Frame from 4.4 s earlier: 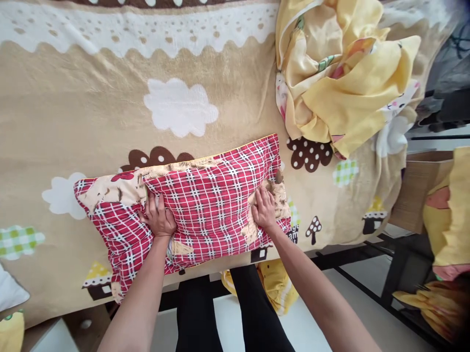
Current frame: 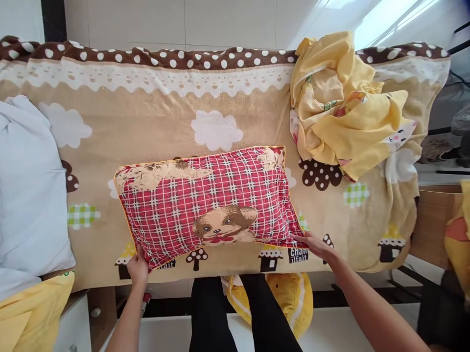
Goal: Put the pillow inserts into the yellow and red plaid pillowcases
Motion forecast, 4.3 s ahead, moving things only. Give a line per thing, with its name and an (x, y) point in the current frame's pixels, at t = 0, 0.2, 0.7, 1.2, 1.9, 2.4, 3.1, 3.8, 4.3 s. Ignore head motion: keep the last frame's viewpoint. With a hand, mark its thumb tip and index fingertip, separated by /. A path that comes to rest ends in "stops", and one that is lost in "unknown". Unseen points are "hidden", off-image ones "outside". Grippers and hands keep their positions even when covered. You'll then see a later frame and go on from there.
right hand: (290, 233)/(292, 238) (295, 225)/(299, 229) (213, 197)/(211, 178) (226, 190)/(232, 171) (241, 166)/(239, 153) (266, 149)/(270, 137) (253, 210)/(260, 195) (232, 213)/(234, 194) (219, 204)/(221, 188)

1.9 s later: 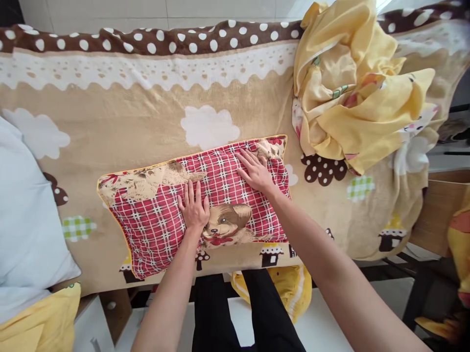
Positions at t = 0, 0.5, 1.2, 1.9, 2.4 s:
left hand: (207, 197)/(198, 183) (203, 196)/(194, 182) (204, 195)/(194, 180) (206, 196)/(197, 181) (160, 250)/(148, 242)
right hand: (238, 169)/(237, 154) (266, 147)/(270, 132) (254, 213)/(260, 198) (231, 220)/(232, 202) (218, 208)/(219, 193)

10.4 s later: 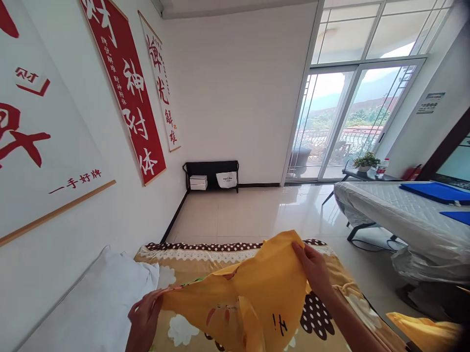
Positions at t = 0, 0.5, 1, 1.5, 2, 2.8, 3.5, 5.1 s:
yellow pillowcase with rabbit print: (246, 293) (240, 313) (220, 298) (229, 294) (241, 301) (231, 295) (216, 291) (210, 288)
left hand: (162, 295)/(166, 290) (227, 272)/(226, 282) (226, 238)/(220, 248) (232, 224)/(223, 235) (218, 226)/(216, 234) (201, 210)/(199, 218) (151, 195)/(144, 211) unknown
right hand: (289, 243)/(290, 256) (233, 282)/(241, 290) (239, 316)/(245, 323) (252, 289)/(249, 290) (277, 278)/(275, 285) (288, 328)/(279, 328) (301, 294)/(296, 301) (335, 295)/(331, 297)

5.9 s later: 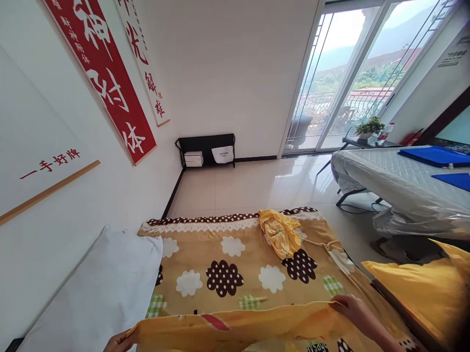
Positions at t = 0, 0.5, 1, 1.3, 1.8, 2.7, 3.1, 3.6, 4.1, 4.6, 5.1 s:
yellow pillowcase with rabbit print: (235, 332) (236, 313) (236, 300) (230, 269) stops

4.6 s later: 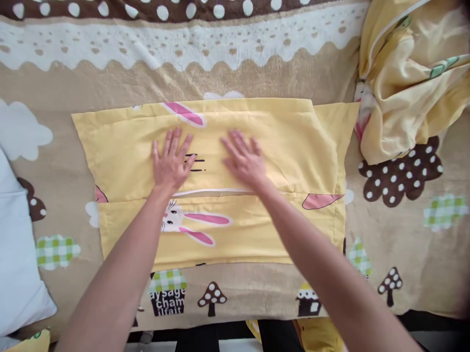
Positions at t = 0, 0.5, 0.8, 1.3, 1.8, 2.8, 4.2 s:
left hand: (190, 153)/(184, 131) (146, 141)/(124, 120) (144, 143)/(123, 121) (143, 144)/(123, 122) (142, 144)/(122, 121) (139, 148)/(120, 127) (210, 193)/(216, 175)
right hand: (227, 157)/(225, 137) (265, 130)/(283, 108) (166, 149)/(160, 127) (324, 129)/(338, 109) (203, 167)/(204, 146) (269, 260)/(269, 246) (214, 231)/(213, 226)

